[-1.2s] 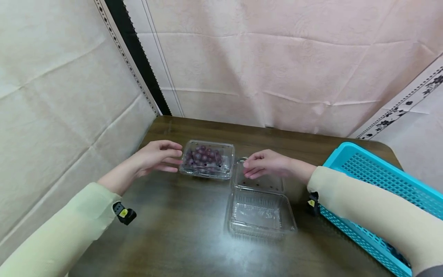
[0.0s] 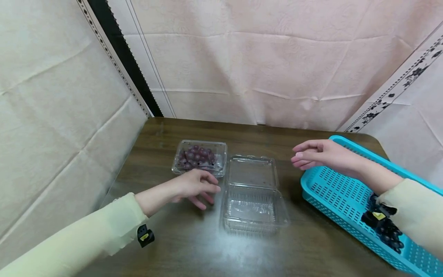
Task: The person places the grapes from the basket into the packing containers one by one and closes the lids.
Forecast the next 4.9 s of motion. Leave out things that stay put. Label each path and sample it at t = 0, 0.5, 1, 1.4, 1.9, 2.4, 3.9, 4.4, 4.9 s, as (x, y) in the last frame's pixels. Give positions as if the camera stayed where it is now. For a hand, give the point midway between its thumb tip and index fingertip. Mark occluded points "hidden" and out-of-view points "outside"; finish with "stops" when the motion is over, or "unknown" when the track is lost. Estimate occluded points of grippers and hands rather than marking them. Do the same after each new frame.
left hand: (217, 187) (225, 198) (226, 207) (229, 206) (231, 197) stops
right hand: (295, 153) (311, 155) (317, 160) (318, 162) (327, 162) (354, 166) unknown

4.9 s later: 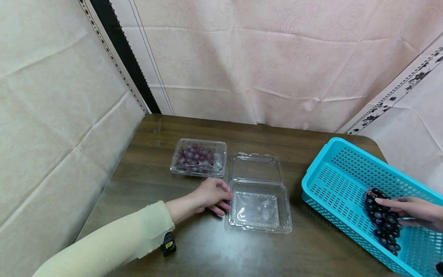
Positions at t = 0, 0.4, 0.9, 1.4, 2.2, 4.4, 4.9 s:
bunch of black grapes: hidden (379, 216) (371, 216) (360, 213) (348, 207) hidden hidden

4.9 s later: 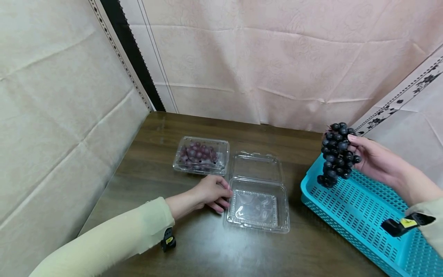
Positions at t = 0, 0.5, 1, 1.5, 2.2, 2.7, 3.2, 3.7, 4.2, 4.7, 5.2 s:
bunch of black grapes: hidden hidden (279, 177) (273, 189) (258, 201) (254, 208) stops

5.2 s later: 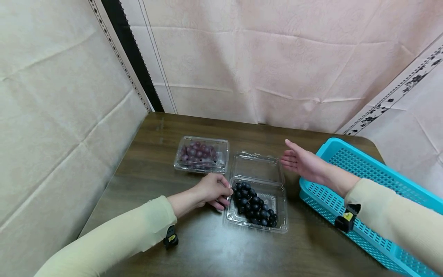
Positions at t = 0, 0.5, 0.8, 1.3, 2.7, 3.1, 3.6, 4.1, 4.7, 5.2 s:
right hand: (283, 146) (281, 145) (279, 145) (278, 144) (293, 133) (292, 143) (289, 159) (282, 180) (275, 199) (273, 208)

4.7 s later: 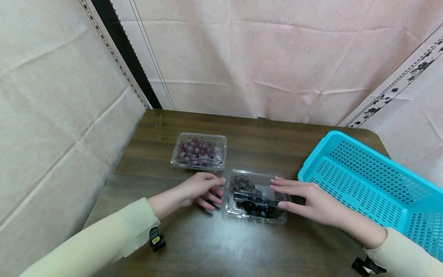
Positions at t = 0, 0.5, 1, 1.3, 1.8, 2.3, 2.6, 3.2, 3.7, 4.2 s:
left hand: (223, 184) (225, 196) (226, 205) (226, 206) (226, 206) (227, 206) (227, 206) (227, 204) (221, 198) (220, 199)
right hand: (273, 196) (270, 205) (271, 208) (276, 201) (297, 205) (288, 217) (284, 220) (281, 219) stops

